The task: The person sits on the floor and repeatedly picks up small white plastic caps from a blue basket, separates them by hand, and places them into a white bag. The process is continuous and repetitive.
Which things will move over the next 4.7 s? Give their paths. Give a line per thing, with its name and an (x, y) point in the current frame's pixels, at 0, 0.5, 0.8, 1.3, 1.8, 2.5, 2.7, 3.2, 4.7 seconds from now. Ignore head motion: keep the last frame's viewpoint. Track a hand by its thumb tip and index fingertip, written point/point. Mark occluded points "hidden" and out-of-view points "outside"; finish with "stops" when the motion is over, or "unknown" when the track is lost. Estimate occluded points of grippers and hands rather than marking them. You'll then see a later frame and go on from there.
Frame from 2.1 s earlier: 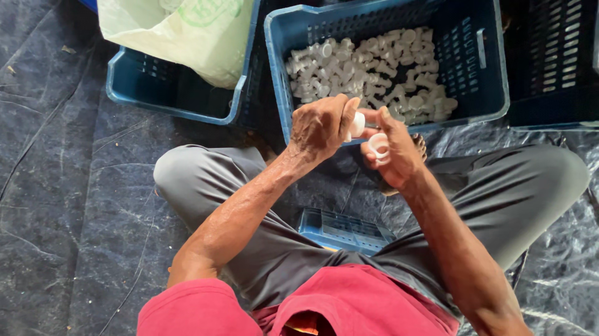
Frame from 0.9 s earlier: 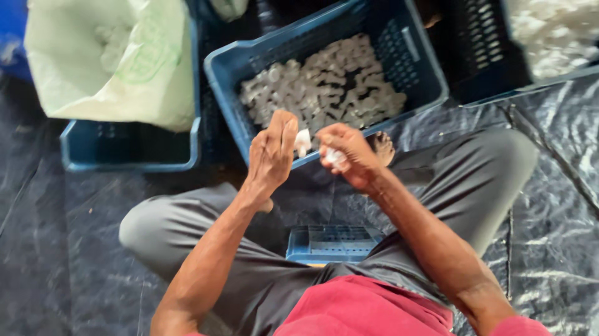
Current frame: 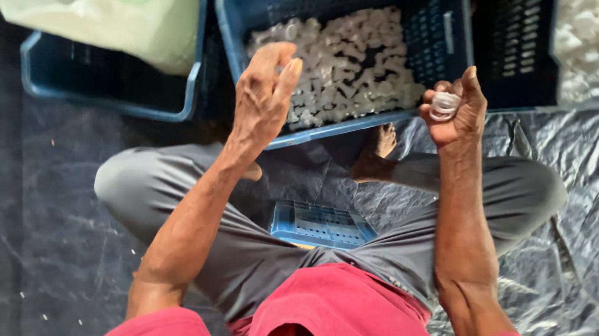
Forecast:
white plastic ring cap: (444, 105) (408, 104) (385, 104) (345, 103) (347, 122) (350, 124) (336, 133) (341, 129) hidden
white plastic tap piece: hidden hidden hidden (324, 95) (330, 108) (318, 113) (322, 116) (302, 112) (333, 112)
left hand: (294, 64)/(288, 52) (245, 31)/(242, 26) (236, 32)/(235, 30) (311, 82)/(305, 84) (323, 83)/(318, 95) (311, 84)/(300, 100) (320, 93)/(305, 107) (297, 75)/(293, 100) (319, 98)/(314, 93)
right hand: (472, 74)/(457, 91) (347, 100)/(331, 90) (329, 103)/(320, 92) (326, 104)/(323, 88) (329, 120)/(331, 100) (350, 97)/(337, 95) (334, 102)/(321, 109) (323, 129)/(327, 100) (356, 97)/(349, 95)

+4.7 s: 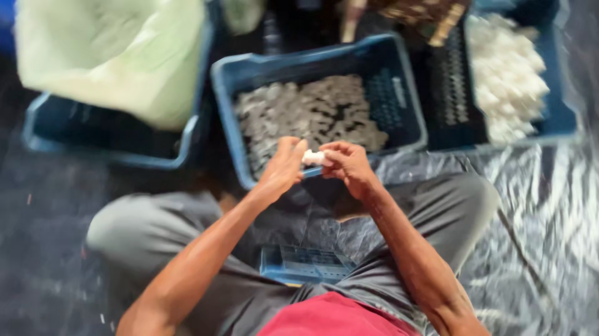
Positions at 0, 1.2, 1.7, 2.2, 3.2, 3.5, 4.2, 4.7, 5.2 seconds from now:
white plastic tap piece: hidden hidden hidden (299, 130) (314, 143) (310, 142) (307, 144) (306, 153) (296, 137)
left hand: (301, 146)/(296, 143) (214, 85)/(225, 85) (214, 84)/(228, 87) (276, 111)/(275, 115) (304, 120)/(298, 126) (300, 119)/(294, 126) (298, 122)/(291, 127) (301, 127)/(292, 133) (290, 120)/(286, 122)
right hand: (332, 145)/(327, 144) (302, 166)/(289, 155) (293, 168)/(281, 159) (309, 129)/(309, 135) (319, 136)/(309, 138) (329, 129)/(313, 132) (378, 119)/(328, 125) (363, 120)/(316, 130) (335, 118)/(322, 122)

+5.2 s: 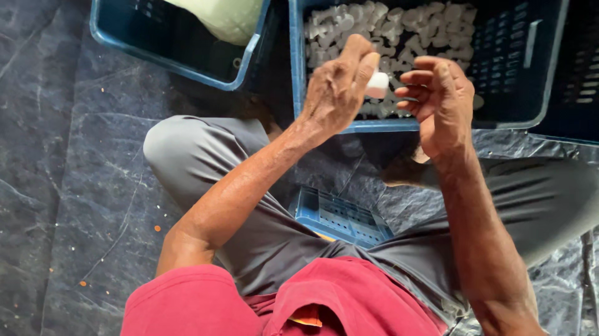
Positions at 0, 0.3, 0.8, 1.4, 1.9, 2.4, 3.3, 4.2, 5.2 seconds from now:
white plastic tap piece: (376, 83) (374, 102) hidden hidden hidden hidden hidden hidden hidden
white plastic tap piece: hidden hidden hidden hidden (380, 71) (385, 88) (373, 69) (381, 87) hidden
left hand: (376, 58)/(368, 60) (386, 67)/(376, 43) (344, 25)/(334, 13) outside (370, 49)/(363, 51) (386, 65)/(371, 74) (374, 44)/(361, 47) (382, 66)/(376, 56) outside
right hand: (436, 66)/(416, 68) (395, 93)/(390, 89) (525, 74)/(504, 74) (362, 79)/(356, 63) (382, 83)/(373, 63) (386, 96)/(391, 82) (418, 87)/(400, 47) (385, 88)/(381, 72) (342, 77)/(335, 57)

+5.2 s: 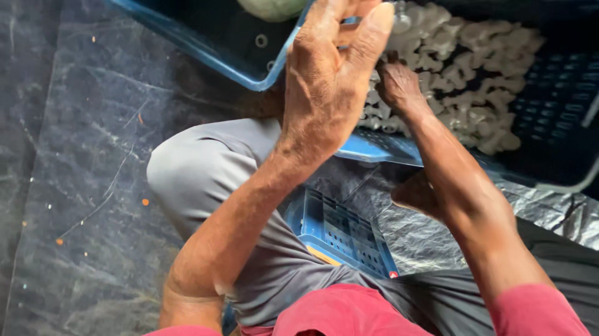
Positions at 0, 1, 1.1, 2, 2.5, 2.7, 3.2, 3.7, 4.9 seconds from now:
white plastic tap piece: hidden (448, 145) (451, 151) (448, 138) (438, 153) outside hidden hidden hidden
left hand: (386, 16)/outside (469, 126)/(437, 129) (472, 140)/(440, 139) (466, 105)/(433, 110) (453, 129)/(451, 106) (443, 111)/(444, 77) (425, 26)/(415, 8) outside/(363, 3) (458, 116)/(435, 111)
right hand: (376, 85)/(374, 59) (480, 139)/(442, 142) (462, 142)/(445, 143) (487, 180)/(475, 115) (470, 143)/(455, 141) outside (408, 132)/(407, 117) (366, 95)/(360, 75) (475, 157)/(512, 113)

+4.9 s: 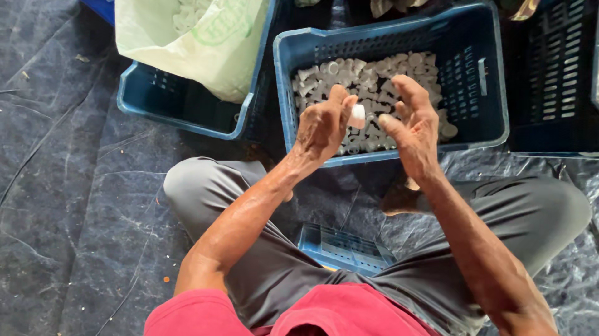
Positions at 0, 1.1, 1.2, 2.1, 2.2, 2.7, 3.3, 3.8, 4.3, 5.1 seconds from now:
white plastic tap piece: (357, 114) (388, 124) (498, 83) hidden hidden hidden hidden hidden hidden hidden
white plastic tap piece: hidden hidden hidden hidden hidden hidden hidden (349, 97) (367, 113) (364, 130)
left hand: (354, 100)/(344, 105) (354, 105)/(344, 86) (340, 95)/(329, 76) (288, 65)/(288, 66) (279, 58)/(281, 61) (273, 58)/(275, 60) (272, 56)/(274, 59) (339, 96)/(331, 86) (359, 127)/(354, 121) (359, 144)/(351, 135)
right hand: (376, 121)/(386, 87) (402, 125)/(401, 114) (513, 105)/(497, 97) (380, 113)/(379, 107) (353, 126)/(350, 112) (334, 123)/(330, 118) (311, 122)/(314, 110) (364, 101)/(358, 95) (382, 110)/(376, 105) (376, 138)/(373, 113)

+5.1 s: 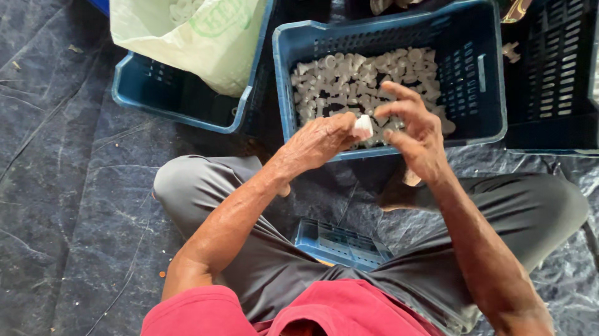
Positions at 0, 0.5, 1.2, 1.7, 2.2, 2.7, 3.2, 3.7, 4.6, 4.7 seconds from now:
white plastic tap piece: (362, 126) (350, 106) (382, 130) hidden hidden hidden hidden hidden hidden hidden
left hand: (357, 140)/(349, 131) (333, 112)/(329, 112) (356, 144)/(346, 115) (338, 97)/(327, 74) (255, 49)/(255, 45) (263, 51)/(262, 47) (263, 51)/(265, 51) (341, 96)/(339, 111) (351, 86)/(340, 96) (349, 86)/(345, 89)
right hand: (375, 134)/(372, 109) (384, 131)/(376, 109) (395, 129)/(392, 124) (486, 103)/(466, 107) (312, 134)/(306, 120) (327, 126)/(329, 119) (314, 143)/(308, 128) (352, 111)/(357, 100) (361, 105)/(350, 111) (356, 112)/(355, 107)

